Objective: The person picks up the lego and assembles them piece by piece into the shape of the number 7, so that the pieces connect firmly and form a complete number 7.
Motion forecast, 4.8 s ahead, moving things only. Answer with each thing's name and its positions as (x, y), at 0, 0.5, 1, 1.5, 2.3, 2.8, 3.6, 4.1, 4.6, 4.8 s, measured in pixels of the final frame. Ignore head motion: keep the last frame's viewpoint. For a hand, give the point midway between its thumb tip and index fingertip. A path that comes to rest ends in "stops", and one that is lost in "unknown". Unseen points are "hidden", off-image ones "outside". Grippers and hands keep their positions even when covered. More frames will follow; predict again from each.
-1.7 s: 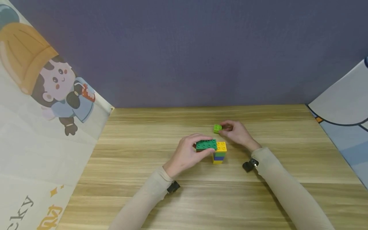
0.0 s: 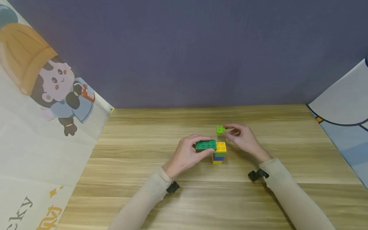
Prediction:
small lime green lego brick: (221, 130) (222, 131) (223, 131) (225, 134) (226, 136) (225, 139) (221, 143) stops
right hand: (225, 131) (226, 131) (228, 131) (230, 135) (231, 138) (230, 141) (227, 146) stops

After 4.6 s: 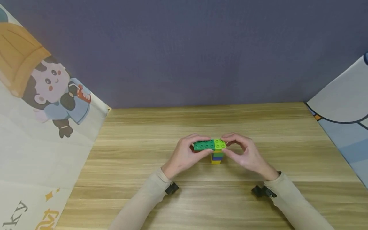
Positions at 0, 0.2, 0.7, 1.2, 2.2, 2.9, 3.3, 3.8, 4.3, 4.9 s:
small lime green lego brick: (220, 144) (220, 145) (220, 144) (220, 144) (219, 144) (217, 143) (216, 139) (214, 136) (212, 132) (212, 131)
multicolored lego 7-shaped assembly: (213, 151) (213, 151) (214, 151) (213, 152) (213, 151) (212, 151) (212, 149) (212, 146) (211, 143) (210, 141)
left hand: (214, 146) (214, 146) (209, 146) (198, 149) (197, 149) (195, 147) (194, 145) (193, 141) (193, 138) (194, 136)
right hand: (225, 148) (225, 148) (225, 148) (226, 148) (225, 152) (222, 155) (222, 155) (221, 152) (219, 149) (218, 145)

